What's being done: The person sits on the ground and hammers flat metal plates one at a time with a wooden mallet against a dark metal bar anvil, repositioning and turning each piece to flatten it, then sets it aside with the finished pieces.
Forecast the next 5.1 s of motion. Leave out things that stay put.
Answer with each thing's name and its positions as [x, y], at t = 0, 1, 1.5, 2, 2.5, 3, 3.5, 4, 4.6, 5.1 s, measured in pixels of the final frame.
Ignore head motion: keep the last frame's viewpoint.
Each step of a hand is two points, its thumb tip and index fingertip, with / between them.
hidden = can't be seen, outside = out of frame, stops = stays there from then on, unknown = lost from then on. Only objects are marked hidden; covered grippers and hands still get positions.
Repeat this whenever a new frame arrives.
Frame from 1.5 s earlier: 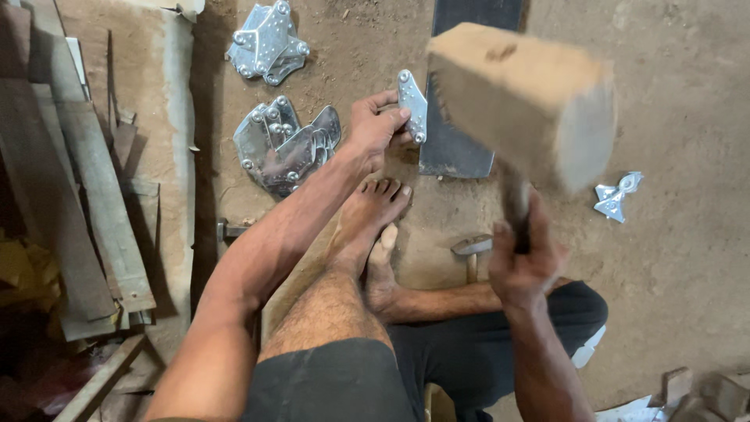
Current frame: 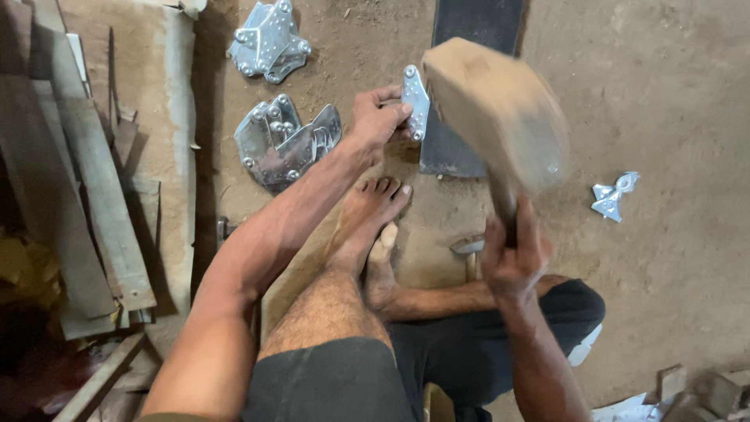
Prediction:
wooden mallet: [495, 115] [536, 152] [479, 85] [478, 106] [516, 85] [470, 66] [535, 128] [492, 132] [484, 228] [435, 227]
diamond-shaped metal plate: [415, 103] [416, 115] [418, 113] [416, 116] [418, 114] [414, 109] [439, 104] [421, 113] [311, 43] [270, 40]
left hand: [410, 108]/[412, 95] [412, 118]/[421, 99] [413, 117]/[423, 94] [413, 116]/[420, 91] [412, 120]/[420, 97] [412, 111]/[416, 94] [427, 97]/[416, 56] [409, 114]/[402, 95] [290, 60]/[285, 49] [225, 24]/[223, 2]
right hand: [490, 212]/[516, 183] [502, 222]/[525, 201] [487, 201]/[506, 175] [482, 200]/[508, 176] [491, 201]/[517, 180] [480, 192]/[499, 171] [501, 243]/[533, 228] [475, 230]/[500, 209] [489, 302]/[506, 285] [528, 179]/[537, 173]

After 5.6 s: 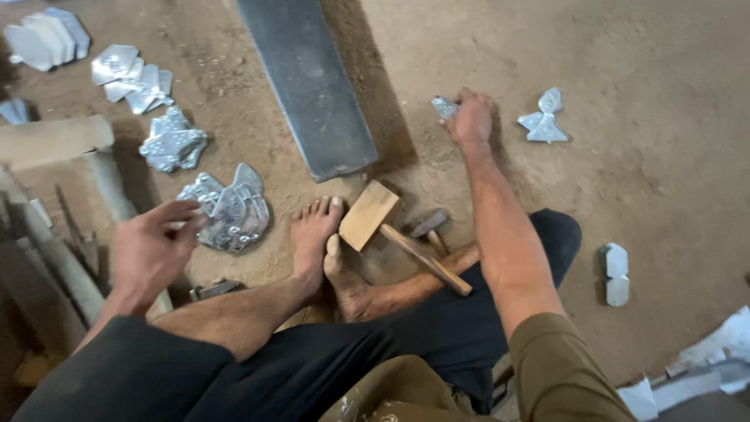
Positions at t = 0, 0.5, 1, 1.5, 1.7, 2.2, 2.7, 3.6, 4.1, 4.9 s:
wooden mallet: [369, 216] [369, 216] [398, 203] [388, 109] [342, 116] [452, 99] [389, 97] [414, 132] [365, 88] [362, 115]
diamond-shaped metal plate: [446, 109] [356, 191] [335, 120] [336, 131] [328, 137] [347, 140] [334, 139] [332, 126] [334, 140] [337, 142]
left hand: [201, 222]/[197, 206] [350, 190]/[351, 185] [317, 126]/[309, 118] [324, 144]/[320, 144] [322, 140]/[317, 142] [349, 108]/[356, 99] [329, 150]/[323, 145] [327, 125]/[321, 106] [330, 138]/[330, 121] [332, 140]/[330, 123]
right hand: [441, 118]/[454, 95] [371, 200]/[368, 193] [405, 180]/[410, 159] [414, 193]/[422, 166] [388, 181]/[391, 151] [451, 190]/[451, 197] [421, 182]/[426, 166] [439, 212]/[441, 212] [409, 173]/[410, 157] [390, 178]/[393, 152]

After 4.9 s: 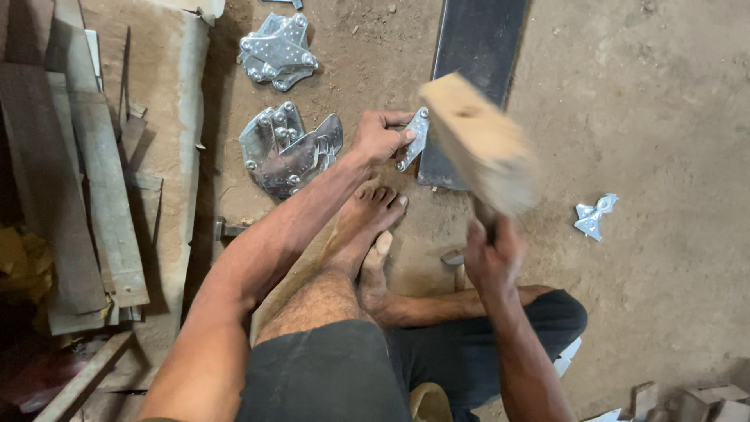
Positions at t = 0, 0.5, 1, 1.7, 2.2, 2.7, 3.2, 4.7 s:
wooden mallet: [478, 141] [487, 99] [453, 104] [489, 90] [495, 126] [488, 105] [455, 129] [506, 99]
diamond-shaped metal plate: [414, 138] [415, 135] [410, 145] [414, 143] [412, 125] [415, 118] [409, 124] [412, 108]
left hand: [412, 135]/[419, 117] [414, 133]/[419, 113] [411, 136]/[417, 118] [410, 134]/[414, 122] [407, 121]/[405, 109] [411, 114]/[413, 101] [413, 120]/[414, 108] [409, 113]/[416, 96]
right hand: [474, 214]/[490, 192] [477, 204]/[486, 188] [469, 202]/[479, 191] [481, 191]/[484, 197] [485, 216]/[500, 201] [479, 214]/[489, 201] [470, 225]/[479, 226] [496, 218]/[497, 226]

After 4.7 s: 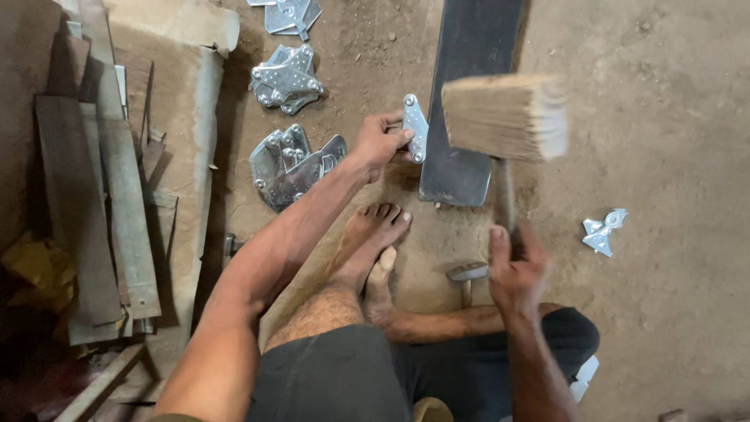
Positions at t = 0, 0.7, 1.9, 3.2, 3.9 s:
wooden mallet: [504, 117] [485, 106] [497, 145] [464, 98] [529, 111]
diamond-shaped metal plate: [415, 128] [420, 128] [414, 137] [414, 141] [435, 118]
left hand: [412, 132]/[418, 116] [416, 132]/[422, 119] [414, 137]/[421, 121] [414, 144]/[423, 125] [423, 123]/[419, 82]
right hand: [498, 233]/[500, 241] [485, 212]/[492, 203] [493, 230]/[500, 234] [477, 206]/[486, 195] [506, 225]/[522, 208]

